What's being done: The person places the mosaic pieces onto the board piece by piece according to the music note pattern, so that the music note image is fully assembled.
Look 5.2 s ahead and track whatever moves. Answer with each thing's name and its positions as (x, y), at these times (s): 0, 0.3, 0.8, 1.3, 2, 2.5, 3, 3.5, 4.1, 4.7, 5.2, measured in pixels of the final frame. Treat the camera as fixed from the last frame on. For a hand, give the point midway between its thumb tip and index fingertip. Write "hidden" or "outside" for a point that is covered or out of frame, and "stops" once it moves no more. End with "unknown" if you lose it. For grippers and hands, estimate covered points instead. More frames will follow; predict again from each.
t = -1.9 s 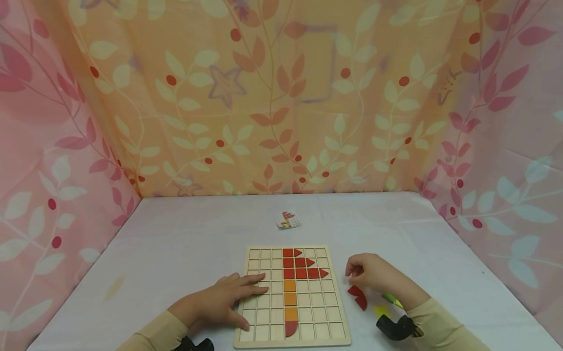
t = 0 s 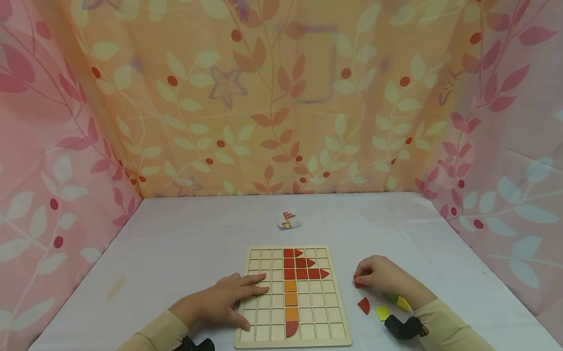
red quarter-circle tile: (357, 283) (350, 277) (311, 276) (281, 287) (277, 297) stops
right hand: (355, 284) (347, 278) (306, 274) (278, 284) (275, 294) (274, 300) (275, 300) (289, 285) (340, 283) (364, 307) (362, 308)

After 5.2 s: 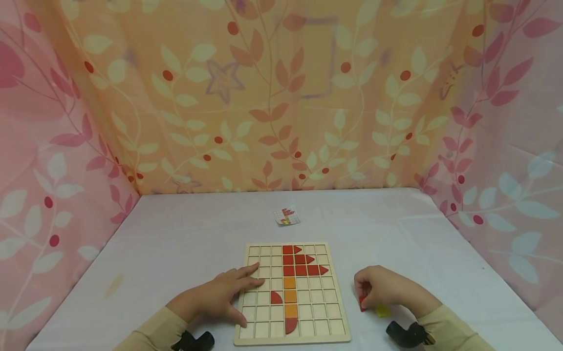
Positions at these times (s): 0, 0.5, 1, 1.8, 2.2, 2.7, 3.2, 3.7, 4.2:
red quarter-circle tile: (362, 303) (345, 283) (305, 275) (264, 294) stops
right hand: (361, 305) (339, 286) (303, 274) (263, 294) (263, 298) (267, 294) (277, 290) (313, 275) (363, 282)

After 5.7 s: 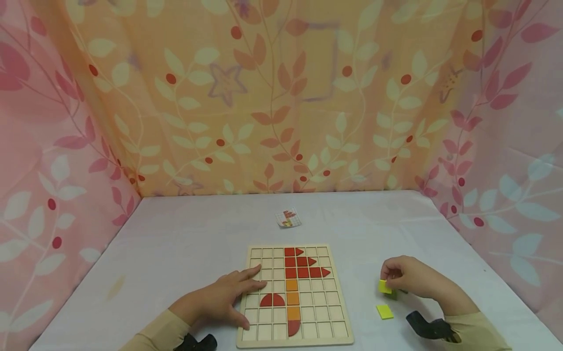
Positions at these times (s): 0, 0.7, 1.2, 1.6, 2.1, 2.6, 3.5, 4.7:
yellow square tile: (385, 287) (307, 284) (280, 305) (280, 310) (280, 315) stops
yellow square tile: (384, 311) (384, 311) (384, 311) (384, 311) (384, 311) (384, 311) (384, 311) (364, 295)
right hand: (383, 287) (307, 282) (280, 302) (280, 307) (280, 312) (291, 300) (375, 295) (362, 295)

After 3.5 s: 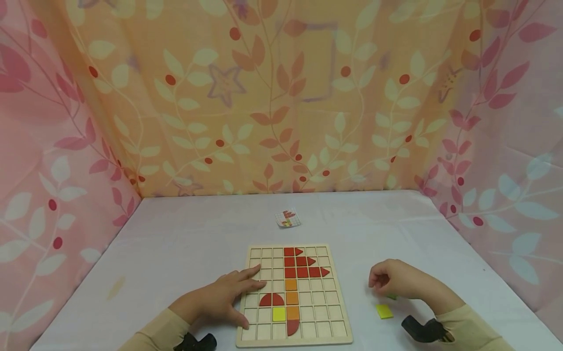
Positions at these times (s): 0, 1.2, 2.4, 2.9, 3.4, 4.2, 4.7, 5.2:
yellow square tile: (384, 311) (363, 294) (271, 304) (264, 315) stops
right hand: (374, 295) (361, 294) (270, 302) (262, 313) (264, 313) (311, 277) (362, 277) (391, 293)

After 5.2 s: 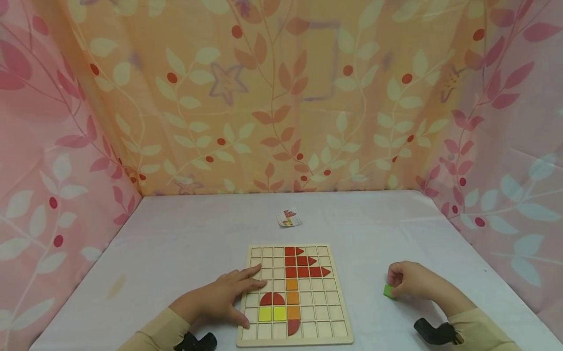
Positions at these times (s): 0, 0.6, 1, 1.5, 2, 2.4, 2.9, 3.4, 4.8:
light green square tile: (389, 291) (374, 287) (332, 282) (291, 299) (280, 323) (279, 329) stops
right hand: (392, 294) (378, 289) (334, 282) (290, 298) (277, 321) (277, 328) (278, 330) (313, 298) (410, 291)

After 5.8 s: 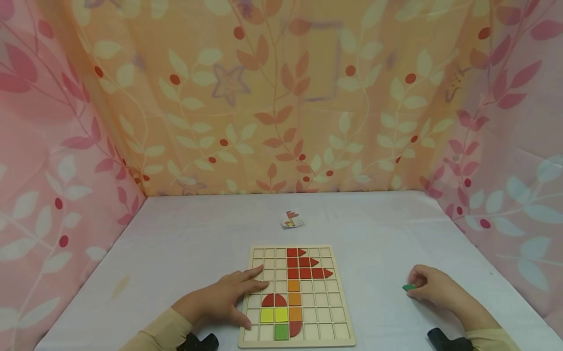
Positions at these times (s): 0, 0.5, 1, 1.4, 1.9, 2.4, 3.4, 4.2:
dark green quarter-circle tile: (409, 287) (408, 288) (371, 270) (317, 271) (275, 298) (266, 329) (261, 332) (266, 330)
right hand: (411, 292) (411, 292) (369, 271) (316, 270) (274, 297) (260, 324) (254, 334) (263, 326)

